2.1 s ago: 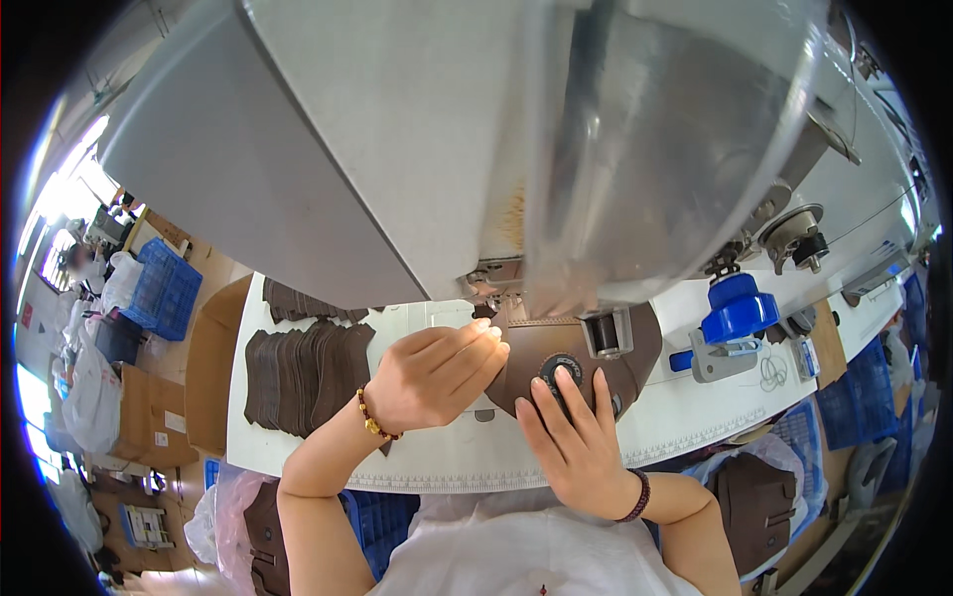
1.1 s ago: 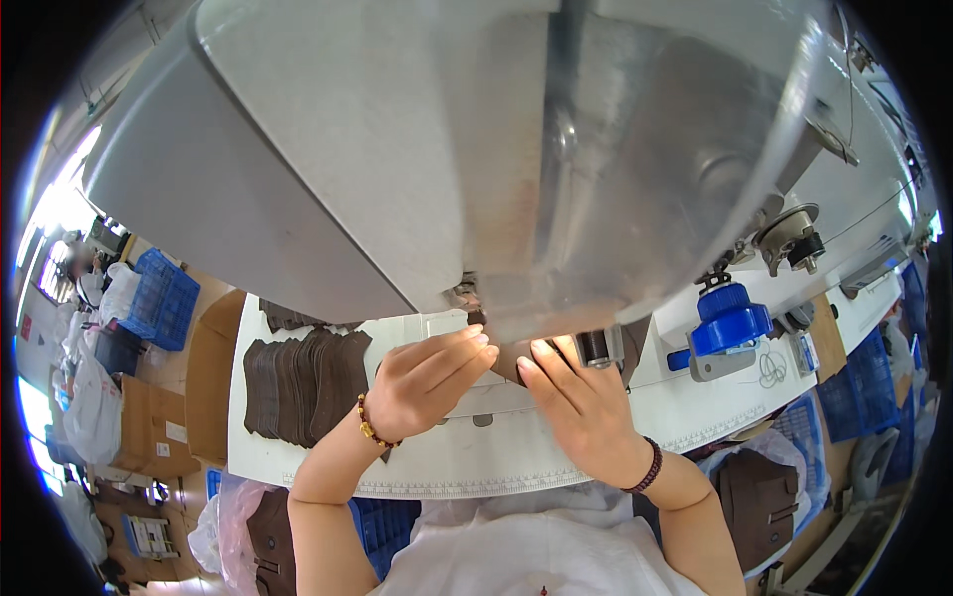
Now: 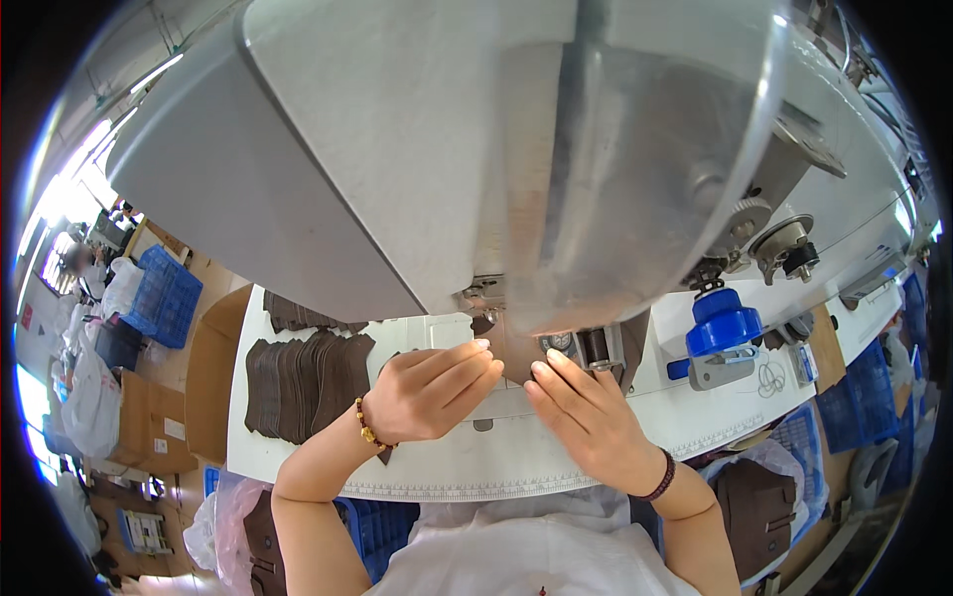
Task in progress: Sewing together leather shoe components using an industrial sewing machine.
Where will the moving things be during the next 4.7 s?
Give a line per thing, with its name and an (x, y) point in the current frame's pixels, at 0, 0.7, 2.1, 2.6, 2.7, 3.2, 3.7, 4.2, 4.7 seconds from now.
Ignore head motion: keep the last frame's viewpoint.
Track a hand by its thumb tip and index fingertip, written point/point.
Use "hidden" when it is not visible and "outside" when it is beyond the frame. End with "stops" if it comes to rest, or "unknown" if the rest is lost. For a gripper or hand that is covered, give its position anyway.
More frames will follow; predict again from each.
brown leather boot upper with round badge: (558, 340) (548, 328) (580, 419) (251, 544) (281, 530) (295, 546) (304, 546) (292, 544) hidden
left hand: (478, 374)/(490, 366) (477, 350)/(495, 326) (481, 456)/(496, 447) (197, 536)/(189, 530) (242, 528)/(238, 525) (277, 555)/(275, 575) (267, 554)/(267, 569) (262, 541)/(258, 545) outside
right hand: (553, 417)/(533, 386) (565, 367)/(543, 351) (571, 556)/(561, 557) (558, 508)/(547, 506) (567, 489)/(554, 483) (611, 462)/(603, 455) (604, 462)/(595, 455) (629, 455)/(625, 446) (783, 469)/(785, 472)

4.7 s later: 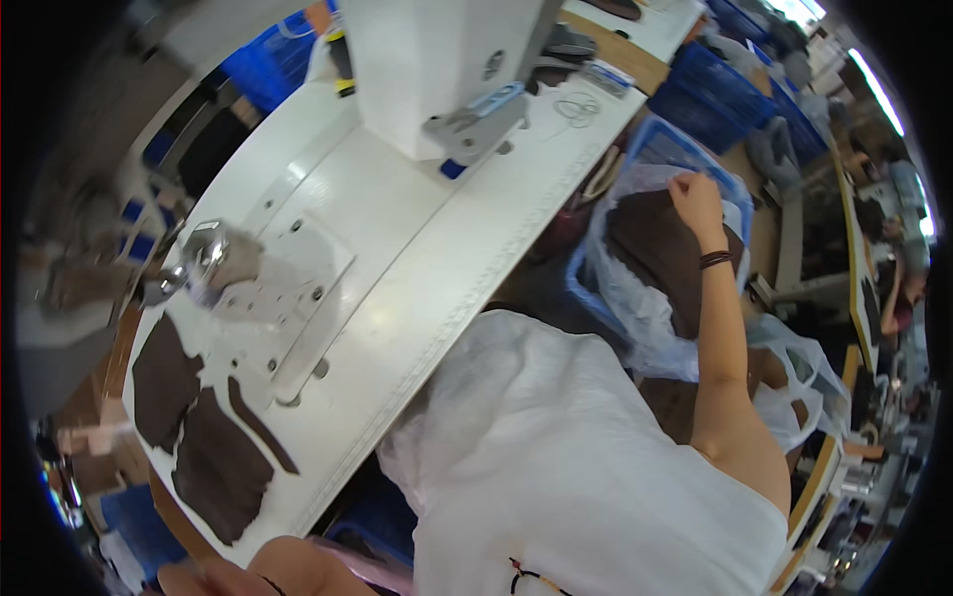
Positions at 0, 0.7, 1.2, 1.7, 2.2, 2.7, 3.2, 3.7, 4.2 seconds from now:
brown leather boot upper with zipper: (663, 250) (665, 245) (676, 223) (504, 273) (383, 322) (354, 332) (352, 345) (390, 377) (383, 394)
right hand: (667, 181)/(673, 183) (686, 225)/(712, 215) (690, 192)/(704, 190) (540, 230)/(549, 199) (365, 404)/(361, 368) (335, 323)/(314, 295) (315, 322)/(284, 308) (427, 443)/(388, 436) (365, 371)/(348, 315)

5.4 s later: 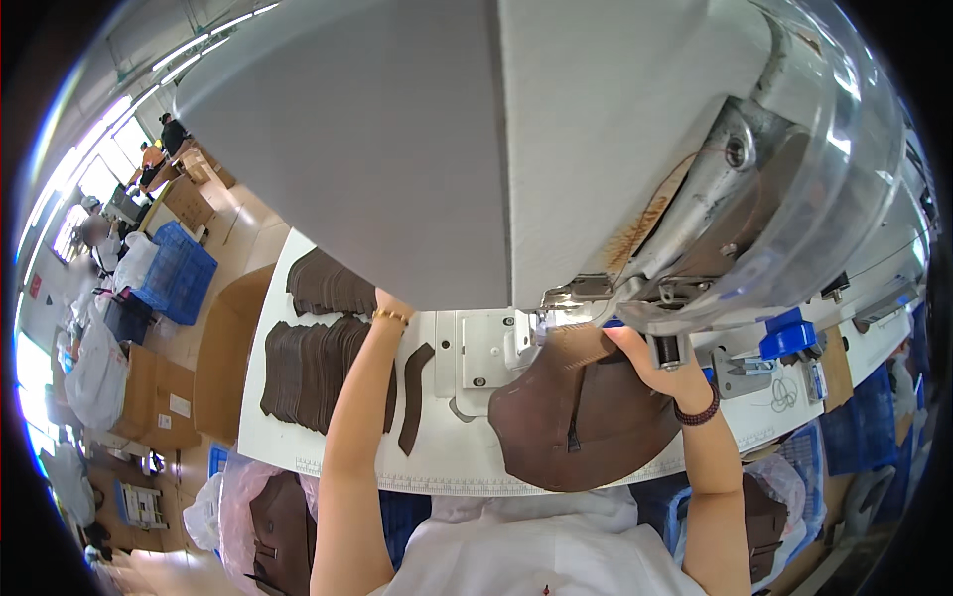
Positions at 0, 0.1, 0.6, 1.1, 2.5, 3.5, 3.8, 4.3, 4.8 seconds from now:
brown leather boot upper with zipper: (581, 410) (590, 396) (596, 403) (589, 407) (597, 412) (602, 415) (603, 411) (607, 400) (612, 398)
curved brown leather strip: hidden hidden hidden (458, 379) (501, 421) (497, 422) (496, 419) (506, 420) (508, 418)
left hand: (415, 273)/(424, 266) (402, 265)/(409, 256) (384, 259)/(398, 238) (436, 390)/(455, 337) (517, 375)/(538, 366) (520, 369)/(543, 358) (521, 362)/(542, 347) (521, 359)/(545, 342) (526, 360)/(548, 340)
right hand: (605, 339)/(607, 331) (603, 335)/(605, 323) (609, 351)/(608, 323) (595, 368)/(596, 327) (589, 356)/(582, 328) (615, 367)/(612, 304) (610, 350)/(608, 286) (610, 321)/(604, 257) (602, 314)/(595, 253)

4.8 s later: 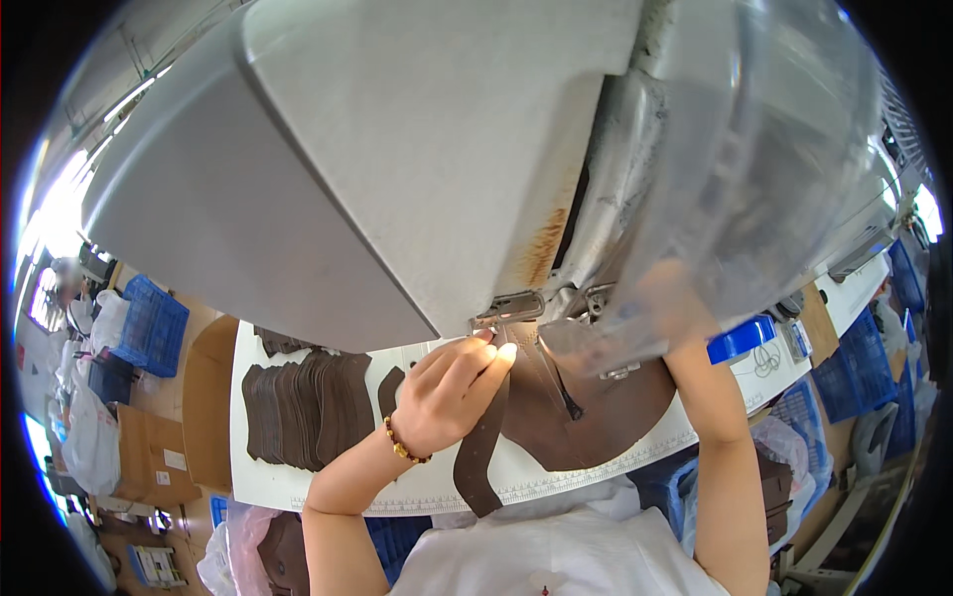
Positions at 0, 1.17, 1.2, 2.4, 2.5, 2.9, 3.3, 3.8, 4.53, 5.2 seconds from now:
brown leather boot upper with zipper: (584, 396) (558, 400) (558, 400) (557, 391) (558, 387) (546, 377) (555, 363) (541, 351) stops
curved brown leather strip: (481, 432) (469, 427) (469, 426) (477, 431) (479, 431) (484, 417) (489, 396) (502, 382) (497, 370) (494, 369)
left hand: (490, 373)/(508, 350) (471, 405)/(490, 381) (471, 405)/(489, 381) (480, 399)/(493, 392) (481, 401)/(494, 394) (482, 378)/(494, 370) (478, 370)/(495, 349) (483, 394)/(502, 362) (510, 423)/(528, 409) (502, 428)/(520, 417)
right hand: (563, 313)/(547, 252) (569, 454)/(543, 441) (570, 453)/(544, 441) (579, 454)/(550, 441) (582, 455)/(553, 441) (592, 422)/(555, 414) (596, 388)/(551, 388) (583, 393)/(551, 378) (551, 404)/(554, 394) (569, 400)/(548, 379)

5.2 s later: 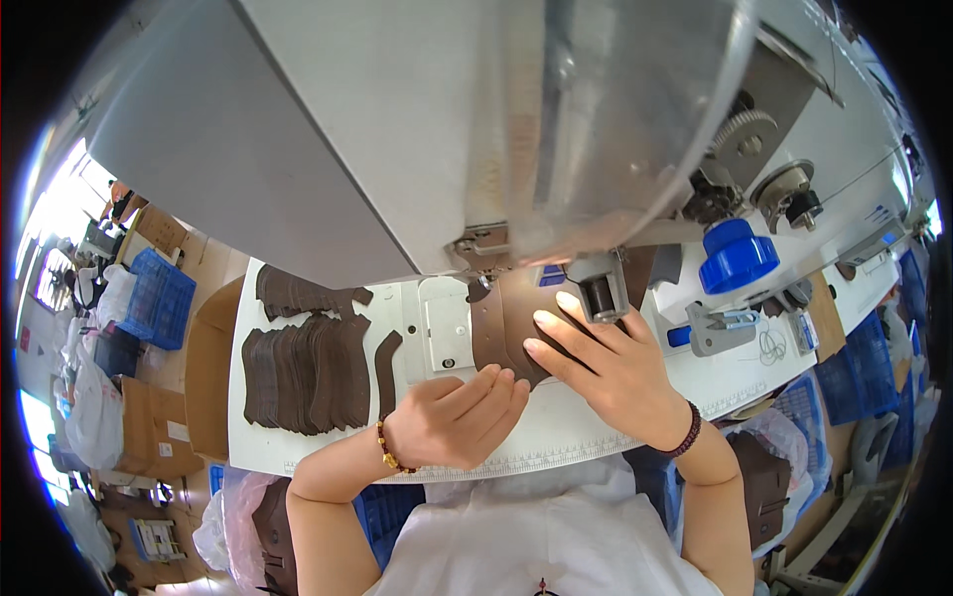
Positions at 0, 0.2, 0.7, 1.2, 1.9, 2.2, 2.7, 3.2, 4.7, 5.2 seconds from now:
brown leather boot upper with zipper: (539, 313) (528, 307) (526, 299) (521, 297) (512, 301) (511, 300) hidden hidden (690, 358) (566, 377)
curved brown leather strip: (488, 331) (489, 326) (487, 314) (485, 301) (485, 297) hidden hidden hidden hidden hidden
left hand: (494, 393)/(513, 382) (496, 394)/(515, 384) (500, 365)/(513, 357) (498, 342)/(517, 329) (474, 326)/(490, 313) (465, 325)/(487, 307) (474, 304)/(472, 301) (470, 302)/(474, 300) (518, 414)/(545, 412) (534, 379)/(506, 325)
right hand: (565, 368)/(543, 343) (562, 371)/(540, 346) (579, 340)/(532, 320) (570, 319)/(555, 304) (562, 340)/(543, 298) (562, 333)/(538, 291) (559, 340)/(551, 309) (556, 334)/(552, 297) (762, 408)/(783, 380) (581, 394)/(604, 331)

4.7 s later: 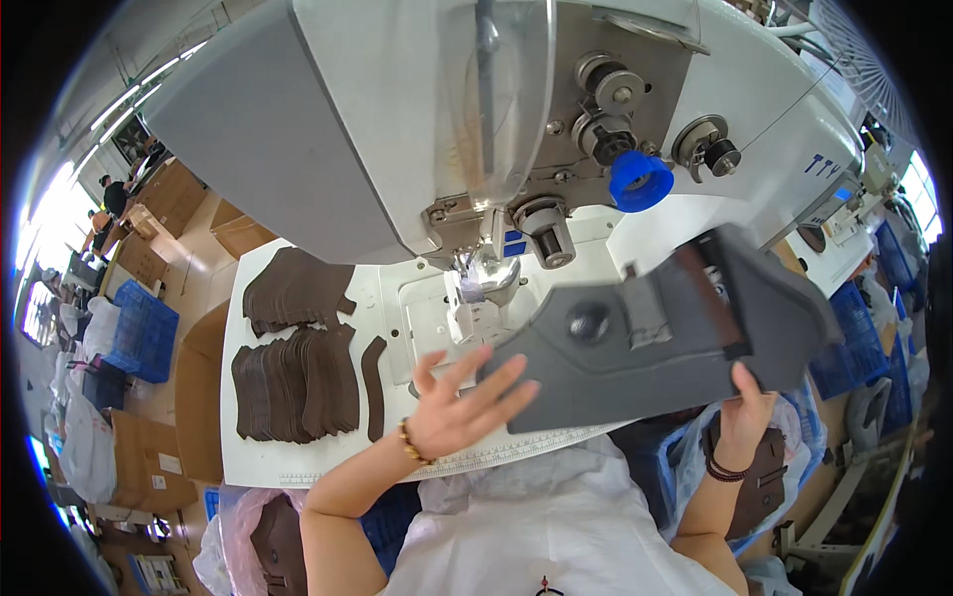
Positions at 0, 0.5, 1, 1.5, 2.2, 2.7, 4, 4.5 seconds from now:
brown leather boot upper with zipper: (663, 335) (542, 357) (552, 326) (540, 343) (534, 344) (545, 339) (546, 327) (556, 327)
curved brown leather strip: (372, 387) (372, 387) (370, 394) (493, 376) (444, 341) (442, 333) (472, 324) (505, 364)
left hand: (501, 399)/(527, 394) (512, 362)/(482, 313) (376, 355)/(375, 353) (449, 339)/(466, 311) (459, 330)/(475, 308) (457, 322)/(472, 297) (486, 337)/(500, 306) (453, 343)/(472, 314)
right hand: (741, 373)/(757, 344) (559, 372)/(573, 310) (556, 274)/(569, 257) (541, 289)/(553, 270) (542, 296)/(542, 273) (539, 291)/(538, 269) (555, 347)/(549, 279) (562, 391)/(537, 363)

